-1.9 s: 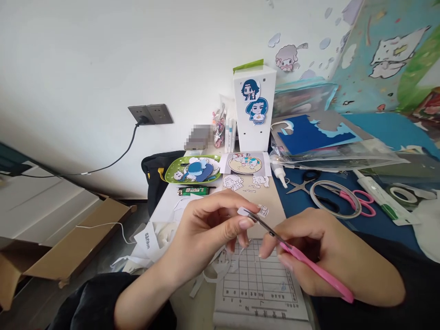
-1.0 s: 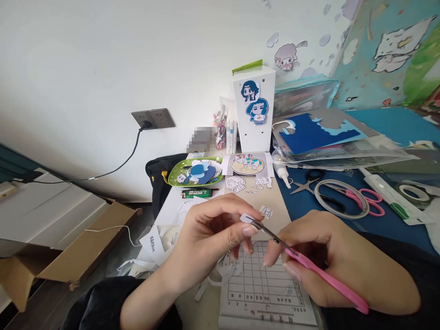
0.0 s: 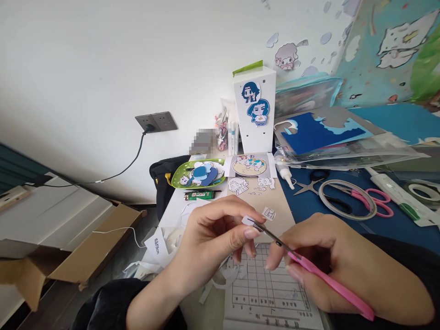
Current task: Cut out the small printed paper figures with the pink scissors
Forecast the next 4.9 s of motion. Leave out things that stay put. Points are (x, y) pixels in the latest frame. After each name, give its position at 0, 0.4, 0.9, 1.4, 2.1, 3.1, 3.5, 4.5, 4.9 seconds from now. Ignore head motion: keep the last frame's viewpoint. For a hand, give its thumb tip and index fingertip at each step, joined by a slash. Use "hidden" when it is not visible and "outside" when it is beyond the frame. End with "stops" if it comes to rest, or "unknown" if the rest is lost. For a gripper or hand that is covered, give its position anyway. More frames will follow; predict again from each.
pink-handled scissors: (300, 259) (300, 259) (296, 255) (282, 233) (282, 235) (292, 217) (296, 217) (304, 260) (302, 262)
tiny printed paper piece: (247, 221) (248, 221) (247, 220) (248, 200) (244, 204) (270, 222) (267, 218) (254, 223) (257, 229)
left hand: (258, 232)/(266, 224) (257, 231)/(267, 225) (255, 229)/(265, 222) (255, 213)/(250, 216) (254, 206)/(249, 214) (271, 231)/(271, 231) (268, 226)/(270, 236) (260, 229)/(255, 248) (261, 231)/(254, 249)
right hand: (295, 274)/(269, 282) (291, 271)/(269, 281) (293, 274)/(269, 280) (284, 249)/(266, 245) (281, 243)/(269, 244) (272, 229)/(278, 228) (275, 230)/(282, 230) (295, 276)/(275, 281) (292, 277)/(274, 283)

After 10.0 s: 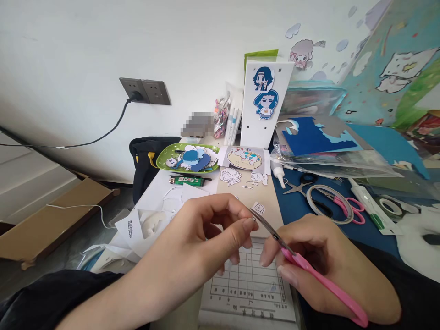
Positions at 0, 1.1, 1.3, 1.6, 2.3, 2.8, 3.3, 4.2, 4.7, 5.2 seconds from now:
pink-handled scissors: (294, 257) (300, 262) (300, 262) (299, 262) (298, 242) (300, 247) (301, 244) (290, 244) (288, 260) (278, 272)
tiny printed paper piece: (254, 218) (255, 227) (255, 227) (255, 227) (261, 233) (263, 236) (263, 236) (259, 238) stops
left hand: (256, 223)/(251, 238) (261, 229)/(251, 251) (261, 232)/(250, 252) (261, 231)/(251, 253) (268, 238)/(262, 253) (267, 240)/(263, 254) (265, 235)/(259, 251) (261, 234)/(266, 250) (256, 231)/(261, 247) (257, 233)/(262, 252)
right hand: (280, 275)/(264, 279) (289, 277)/(272, 286) (291, 277)/(272, 286) (293, 276)/(272, 287) (276, 253)/(258, 227) (275, 259)/(258, 231) (279, 256)/(270, 245) (265, 251)/(262, 234) (266, 240)/(266, 245) (278, 252)/(259, 247)

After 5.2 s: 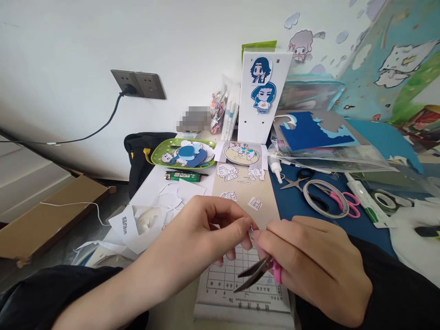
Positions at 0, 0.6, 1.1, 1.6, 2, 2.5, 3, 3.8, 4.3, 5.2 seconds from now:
pink-handled scissors: (272, 266) (271, 269) (282, 265) (290, 241) (287, 238) (284, 234) (276, 231) (295, 245) (297, 249) (296, 249)
tiny printed paper piece: (252, 231) (253, 230) (263, 227) (260, 223) (259, 221) (260, 220) (251, 213) (251, 213) (251, 215) (250, 217)
left hand: (252, 228)/(257, 246) (254, 231)/(263, 240) (268, 223)/(274, 228) (268, 220)/(270, 234) (263, 217)/(268, 236) (265, 218)/(269, 234) (255, 214)/(254, 223) (255, 216)/(253, 236) (254, 217)/(256, 234) (252, 219)/(253, 237)
right hand: (273, 246)/(254, 241) (277, 252)/(258, 247) (286, 245)/(263, 235) (266, 226)/(263, 216) (266, 227)/(262, 227) (261, 224)/(262, 219) (258, 225)/(256, 219) (284, 266)/(265, 267) (291, 269)/(267, 272) (290, 267)/(266, 272)

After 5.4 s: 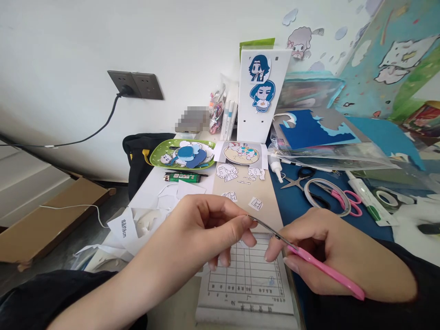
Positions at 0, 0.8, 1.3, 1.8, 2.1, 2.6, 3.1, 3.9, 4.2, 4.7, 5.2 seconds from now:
pink-handled scissors: (298, 250) (267, 289) (274, 304) (282, 298) (281, 290) (278, 282) (318, 197) (288, 206) (287, 206) (284, 180) (280, 198)
tiny printed paper piece: (252, 218) (229, 185) (246, 180) (242, 180) (242, 180) (242, 180) hidden hidden hidden hidden hidden
small line-drawn paper figure: (230, 196) (230, 196) (230, 196) (230, 196) (230, 196) (230, 196) (230, 200) (232, 207) (233, 210) (253, 187) (250, 197)
left hand: (254, 221)/(255, 241) (228, 188)/(230, 191) (242, 182)/(246, 183) (239, 180)/(241, 179) (237, 181)/(238, 181) (219, 173)/(212, 175) (240, 209)/(246, 204) (225, 208)/(228, 205) (228, 211)/(230, 209) (257, 192)/(251, 190) (256, 195)/(256, 207)
right hand: (292, 269)/(268, 275) outside/(252, 311) outside outside outside/(269, 329) outside/(260, 310) (297, 201)/(285, 207) (266, 218)/(263, 218) (264, 219)/(262, 219) (263, 190)/(264, 188) (259, 217)/(264, 207)

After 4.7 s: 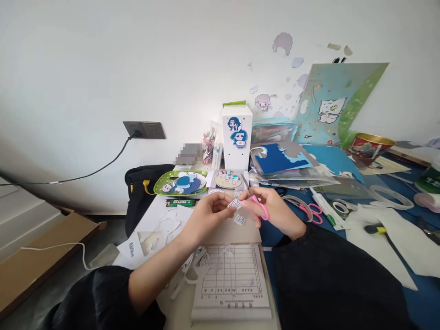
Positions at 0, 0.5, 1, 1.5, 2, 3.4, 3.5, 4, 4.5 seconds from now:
pink-handled scissors: (255, 199) (253, 212) (254, 217) (252, 211) (250, 216) (249, 239) stops
small line-drawn paper figure: (234, 205) (233, 213) (228, 214) (229, 212) (226, 211) (223, 217) stops
left hand: (238, 209)/(234, 208) (236, 211)/(237, 220) (232, 212)/(234, 221) (230, 209)/(233, 216) (232, 211)/(230, 218) (231, 215)/(229, 225) (231, 216)/(228, 226) stops
right hand: (241, 207)/(243, 206) (239, 227)/(242, 220) (245, 235)/(241, 214) (245, 225)/(244, 208) (246, 233)/(242, 221) (243, 255)/(242, 250) (244, 256)/(242, 252) (245, 255)/(240, 254) (247, 253)/(238, 254)

